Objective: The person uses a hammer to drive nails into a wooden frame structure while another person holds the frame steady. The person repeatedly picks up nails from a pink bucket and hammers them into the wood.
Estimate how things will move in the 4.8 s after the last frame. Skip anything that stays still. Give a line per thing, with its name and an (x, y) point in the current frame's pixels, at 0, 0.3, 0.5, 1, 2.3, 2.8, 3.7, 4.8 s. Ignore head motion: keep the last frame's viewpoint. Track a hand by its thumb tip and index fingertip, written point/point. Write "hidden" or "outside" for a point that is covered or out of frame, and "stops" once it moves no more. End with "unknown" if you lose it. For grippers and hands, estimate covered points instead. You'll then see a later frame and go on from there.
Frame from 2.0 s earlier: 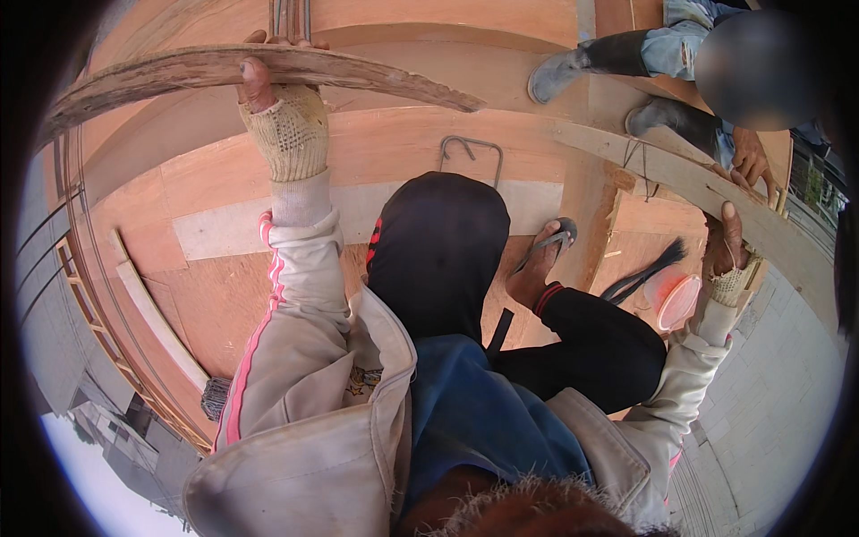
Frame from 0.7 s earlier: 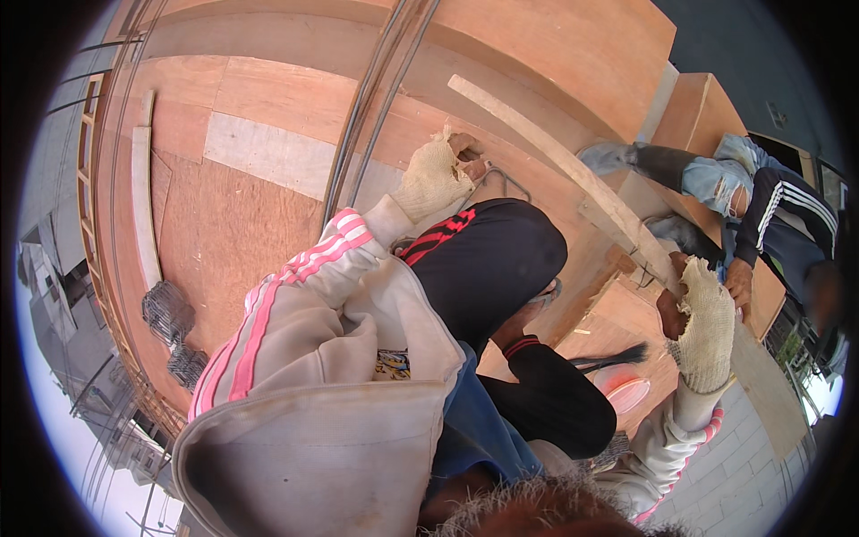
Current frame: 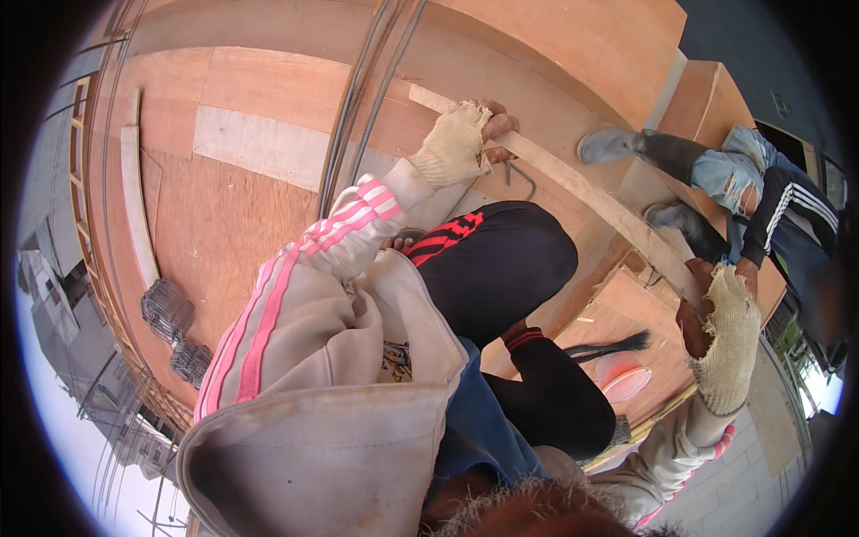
short weathered wooden plank: (580, 187) (575, 193) (571, 195) (568, 180) (622, 256) (609, 238) (574, 201) (562, 197)
left hand: (506, 159)/(513, 128) (499, 168)/(504, 135) (498, 175)/(503, 137) (502, 159)/(493, 122) (593, 245)/(614, 227) (599, 256)/(617, 223) (653, 303)/(686, 273) (674, 321)/(686, 300)
right hand: (693, 319)/(701, 274) (682, 322)/(698, 283) (677, 326)/(698, 285) (697, 322)/(708, 284) (684, 331)/(703, 320) (685, 320)/(693, 304) (685, 329)/(692, 317) (700, 340)/(699, 335)

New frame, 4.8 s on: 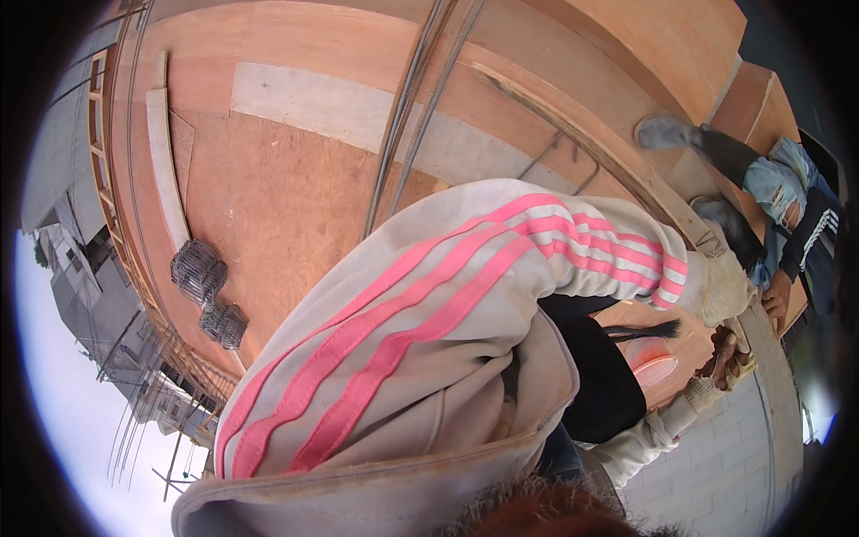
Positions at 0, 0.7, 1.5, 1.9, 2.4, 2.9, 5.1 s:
short weathered wooden plank: (624, 177) (629, 178) (638, 191) (730, 274) (728, 276) (723, 254) (710, 252)
left hand: (717, 316)/(729, 297) (730, 322)/(741, 304) (712, 308)/(746, 276) (713, 277)/(745, 246) (716, 273)/(755, 253) (717, 272)/(754, 255) (722, 265)/(741, 237)
right hand: (736, 339)/(734, 333) (752, 347)/(741, 339) (746, 316)/(738, 311) (744, 291)/(750, 280) (737, 316)/(739, 288) (725, 299)/(723, 281) (630, 340)/(633, 337)

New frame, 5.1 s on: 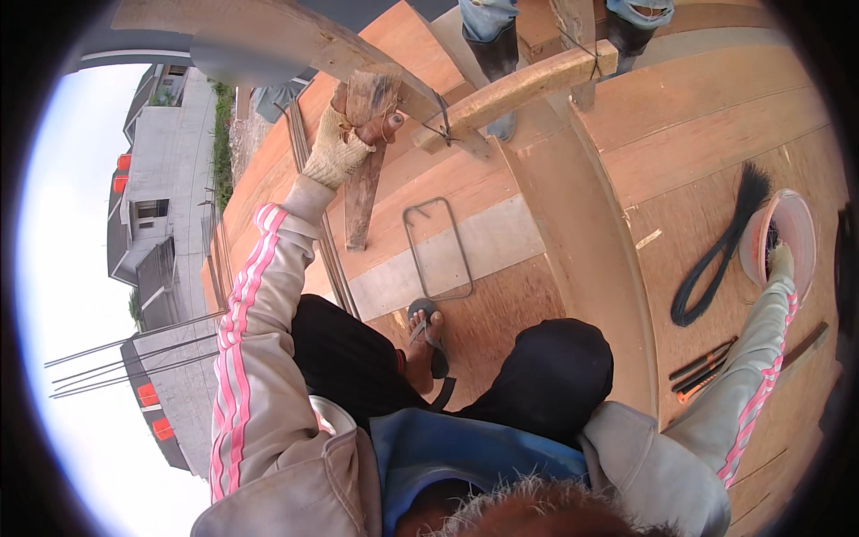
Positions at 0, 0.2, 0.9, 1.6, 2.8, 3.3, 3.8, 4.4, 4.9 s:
short weathered wooden plank: (366, 150) (336, 174) (355, 177) (368, 178) (394, 141) (426, 129) (431, 110) (394, 142) (358, 187)
long steel nail: hidden hidden hidden hidden (471, 157) (437, 143) (446, 118) (721, 214) hidden
left hand: (391, 124)/(376, 99) (352, 141)/(343, 128) (386, 136)/(369, 105) (403, 157)/(388, 138) (407, 155)/(396, 127) (433, 148)/(418, 139) (423, 138)/(417, 120) (416, 126)/(392, 84) (384, 136)/(371, 103)
right hand: (767, 251)/(769, 244) (742, 216)/(742, 214) (765, 226)/(770, 225) (763, 224)/(766, 222) (511, 170)/(522, 173) (458, 139)/(460, 130) (464, 134)/(470, 123) (725, 239)/(725, 235) (783, 231)/(784, 223)

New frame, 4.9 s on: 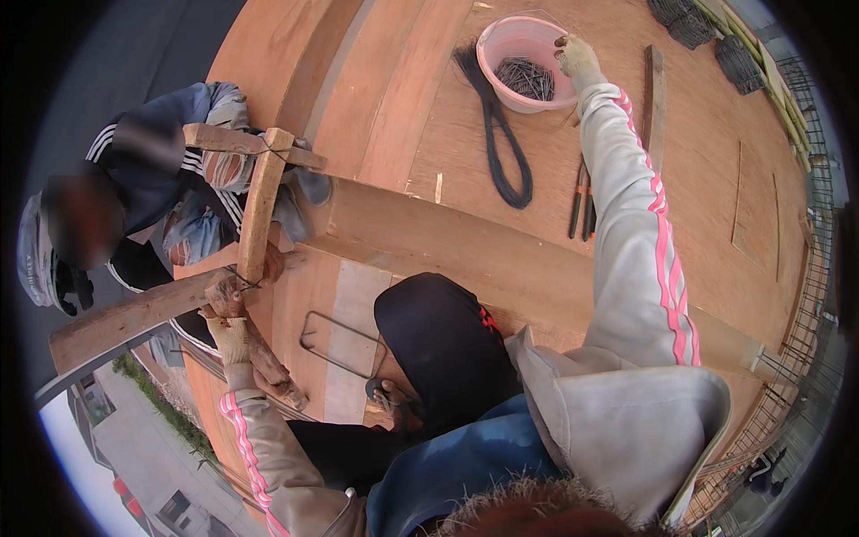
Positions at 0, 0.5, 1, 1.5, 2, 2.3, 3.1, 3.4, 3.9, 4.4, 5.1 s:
short weathered wooden plank: (251, 341) (256, 338) (252, 344) (256, 345) (257, 343) (257, 349) (255, 342) (257, 359) (261, 341) (246, 315) (239, 275)
steel nail: hidden hidden hidden hidden hidden hidden hidden hidden (529, 72) (536, 69) (356, 155)
left hand: (235, 297)/(212, 283) (236, 294)/(220, 285) (230, 307)/(211, 300) (232, 305)/(216, 296) (233, 305)/(217, 297) (233, 309)/(217, 300) (240, 300)/(217, 293) (237, 311)/(214, 303) (244, 292)/(219, 281) (244, 286)/(212, 272) (242, 289)/(217, 265)
right hand: (559, 49)/(556, 42) (532, 83)/(539, 83) (522, 69)/(519, 65) (535, 69)/(536, 62) (523, 66)/(528, 64) (532, 49)/(541, 45) (508, 78)/(511, 80) (491, 85)/(495, 89) (526, 65)/(524, 67) (533, 71)/(539, 62) (366, 157)/(363, 150)

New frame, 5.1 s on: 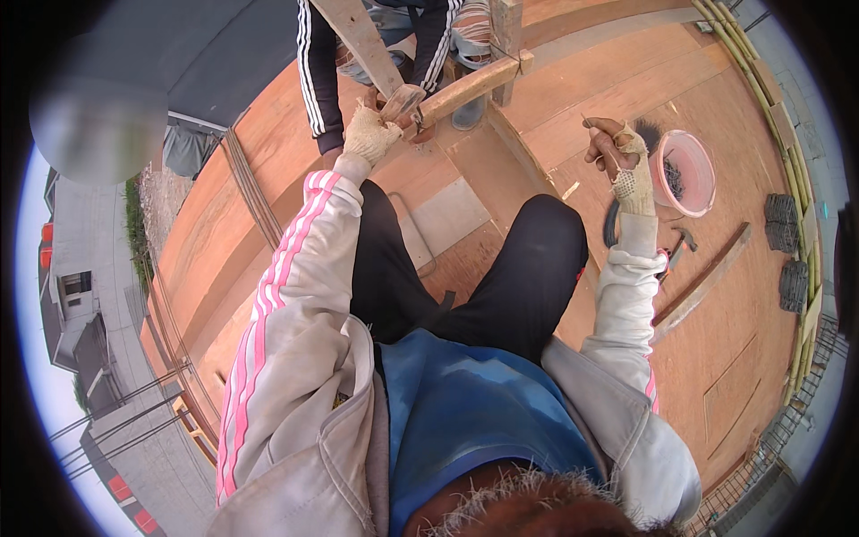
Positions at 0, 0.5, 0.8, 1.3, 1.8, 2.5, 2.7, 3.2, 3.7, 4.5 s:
short weathered wooden plank: (395, 113) (409, 109) (409, 108) (407, 108) (400, 104) (401, 104) (380, 104) (393, 108) (362, 154) (368, 156)
claw hammer with orange and grey handle: (672, 259) (672, 259) (672, 259) (672, 259) (672, 259) (676, 269) (663, 261) (687, 260) (642, 185) (465, 175)
steel nail: (585, 122) (418, 119) (415, 117) (410, 120) (411, 110) hidden hidden hidden (415, 120) (429, 119)
left hand: (386, 124)/(382, 90) (415, 123)/(388, 89) (411, 121)/(384, 84) (406, 124)/(376, 85) (411, 109)/(418, 107) (391, 100)/(396, 103) (373, 106)/(380, 108) (400, 105)/(406, 111) (404, 104)/(412, 105) (414, 100)/(418, 100)
right hand: (595, 130)/(587, 124) (426, 112)/(432, 105) (425, 110)/(432, 104) (422, 109)/(426, 101) (417, 106)/(424, 90) (636, 274)/(644, 279) (633, 288)/(638, 295) (673, 269)/(672, 273) (595, 179)/(597, 178) (446, 186)/(453, 191)

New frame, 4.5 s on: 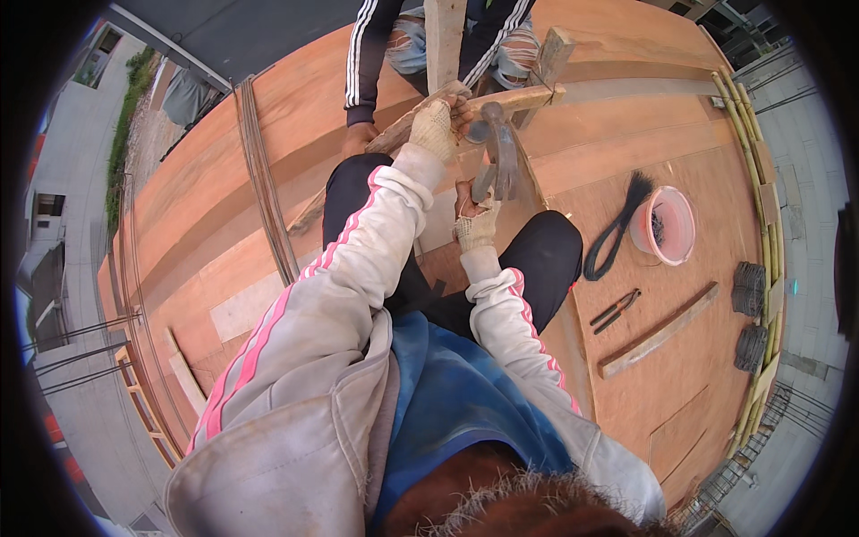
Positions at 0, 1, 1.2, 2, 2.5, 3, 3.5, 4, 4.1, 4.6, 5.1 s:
short weathered wooden plank: (392, 137) (427, 110) (425, 117) (411, 129) stops
claw hammer with orange and grey handle: (489, 175) (475, 182) (476, 175) (473, 166) (500, 185) (451, 156) (474, 187) (466, 185) (448, 160) (494, 200) (450, 156)
left hand: (451, 98)/(454, 99) (433, 115)/(432, 79) (440, 121)/(436, 84) (442, 123)/(439, 86) (444, 121)/(445, 85) (446, 119)/(444, 86) (448, 123)/(440, 86) (450, 119)/(448, 85) (441, 119)/(440, 86) stops
right hand: (456, 185)/(460, 191) (442, 183)/(446, 196) (444, 180)/(448, 195) (437, 176)/(439, 189) (465, 177)/(460, 196) (421, 175)/(424, 190) (435, 183)/(435, 196) (444, 176)/(438, 193) (422, 179)/(424, 190) (471, 187)/(464, 199) (428, 177)/(432, 191)

